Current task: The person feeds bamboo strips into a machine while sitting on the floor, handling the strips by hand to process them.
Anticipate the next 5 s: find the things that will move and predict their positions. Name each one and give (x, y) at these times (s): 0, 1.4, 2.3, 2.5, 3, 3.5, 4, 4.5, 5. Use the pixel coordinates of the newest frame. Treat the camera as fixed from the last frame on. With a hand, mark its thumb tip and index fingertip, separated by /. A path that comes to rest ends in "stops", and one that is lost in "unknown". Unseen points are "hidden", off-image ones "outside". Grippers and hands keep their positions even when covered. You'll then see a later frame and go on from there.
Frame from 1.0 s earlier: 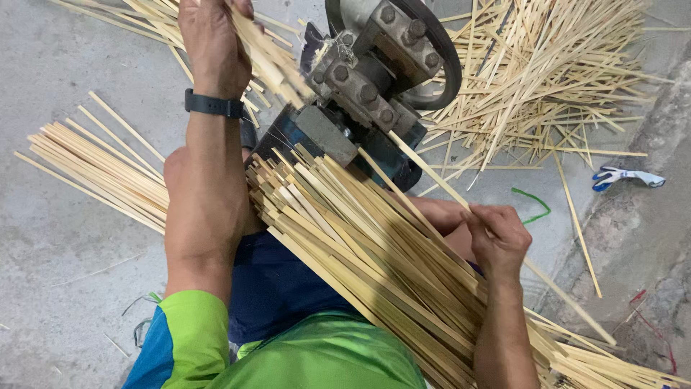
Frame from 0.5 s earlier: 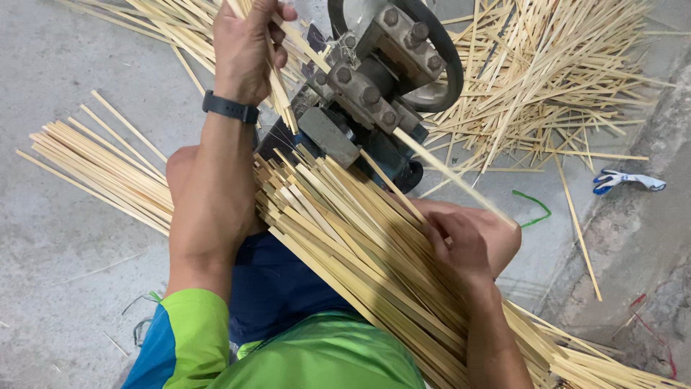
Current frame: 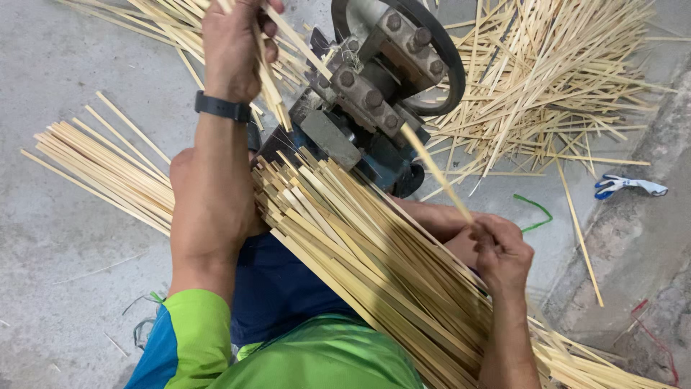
bundle of bamboo strips: (262, 70) (266, 58) (265, 57) (271, 54) (268, 61) (252, 53) (270, 69) (262, 59) (271, 68)
thin bamboo strip: hidden (473, 212) (291, 35) hidden hidden hidden hidden hidden hidden
thin bamboo strip: hidden hidden (487, 231) (460, 198) (296, 35) hidden hidden hidden hidden
thin bamboo strip: hidden hidden hidden hidden hidden (494, 236) (408, 141) (292, 41) hidden
thin bamboo strip: hidden hidden hidden hidden hidden hidden hidden (498, 243) (428, 164)
left hand: outside/(263, 0) outside outside outside outside outside outside/(273, 0) outside outside
right hand: (478, 226)/(477, 218) (447, 198)/(451, 182) (460, 209)/(461, 204) (446, 210)/(450, 199) (432, 245)/(432, 235) (479, 221)/(478, 213) (426, 237)/(426, 227) (470, 218)/(474, 213) (429, 244)/(426, 235)

